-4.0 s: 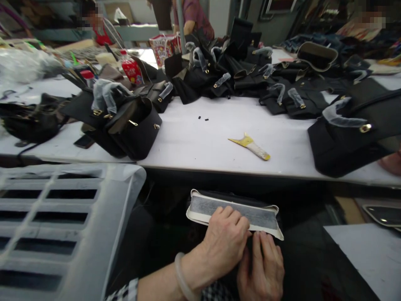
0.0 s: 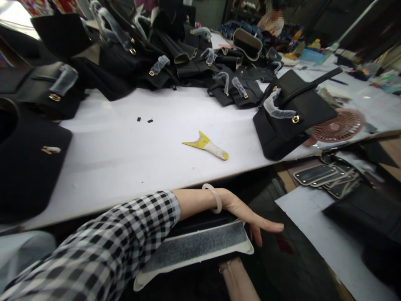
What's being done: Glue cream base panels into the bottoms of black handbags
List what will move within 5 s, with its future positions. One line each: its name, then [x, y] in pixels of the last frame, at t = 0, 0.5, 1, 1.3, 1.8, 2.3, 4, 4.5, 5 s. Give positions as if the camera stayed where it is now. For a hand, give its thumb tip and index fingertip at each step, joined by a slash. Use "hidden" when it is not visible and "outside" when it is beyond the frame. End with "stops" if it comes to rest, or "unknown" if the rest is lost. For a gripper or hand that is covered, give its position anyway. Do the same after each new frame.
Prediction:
yellow forked tool with taped handle: [206, 145] [206, 145] [276, 190] [267, 276] [256, 271] [252, 268] hidden hidden hidden
black handbag with cream-edged base panel: [194, 251] [201, 237] [194, 253] [192, 254] [191, 254] [188, 252] [197, 254] stops
left hand: [282, 230]/[256, 251] [272, 240]/[260, 237] [247, 251]/[256, 246] [248, 252]/[258, 246] [245, 244]/[259, 229] [249, 246]/[263, 225] [242, 223]/[240, 223] [241, 220]/[239, 223] [236, 222]/[233, 229]

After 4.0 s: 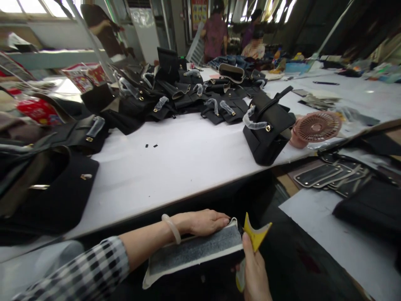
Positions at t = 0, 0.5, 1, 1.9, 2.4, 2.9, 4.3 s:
yellow forked tool with taped handle: hidden hidden hidden [244, 217] [245, 221] [246, 235] [247, 214]
black handbag with cream-edged base panel: [195, 254] [198, 253] [198, 257] [203, 255] [207, 255] [208, 259] [198, 256]
left hand: [233, 223]/[236, 225] [232, 220]/[235, 225] [230, 223]/[229, 232] [229, 221]/[230, 215] [230, 221]/[230, 219] [231, 225]/[231, 225] [230, 222]/[233, 224]

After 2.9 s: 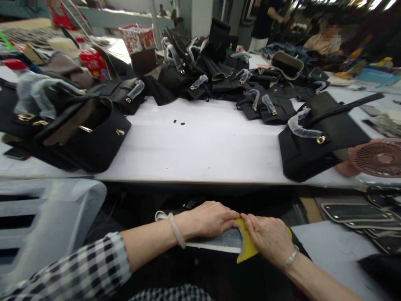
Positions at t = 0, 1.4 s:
yellow forked tool with taped handle: [251, 240] [261, 223]
black handbag with cream-edged base panel: [207, 246] [198, 239]
right hand: [242, 216]/[248, 227] [245, 223]/[244, 212]

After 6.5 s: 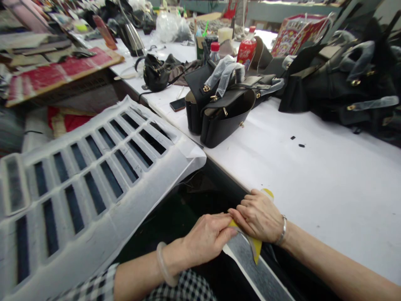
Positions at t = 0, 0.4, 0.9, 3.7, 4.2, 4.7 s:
yellow forked tool with taped handle: [253, 234] [252, 245] [266, 258] [216, 268] [219, 261] [222, 260]
black handbag with cream-edged base panel: [254, 272] [262, 290] [268, 294] hidden hidden outside
left hand: [235, 230]/[233, 239] [234, 216]/[242, 238] [240, 230]/[249, 223] unknown
right hand: [229, 208]/[242, 218] [238, 216]/[248, 233] [255, 224]/[264, 245] [220, 247]/[208, 237] [225, 243]/[210, 233] [229, 242]/[208, 231]

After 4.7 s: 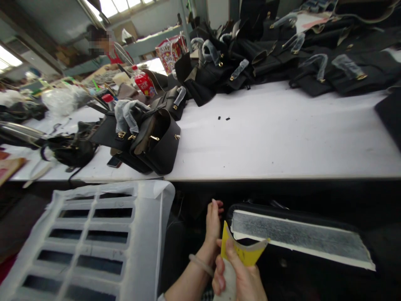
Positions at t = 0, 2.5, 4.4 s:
yellow forked tool with taped handle: [237, 257] hidden [297, 179]
black handbag with cream-edged base panel: [300, 241] [297, 246] [269, 250]
left hand: [215, 197]/[221, 196] [230, 227]/[230, 205] [271, 242]/[244, 194]

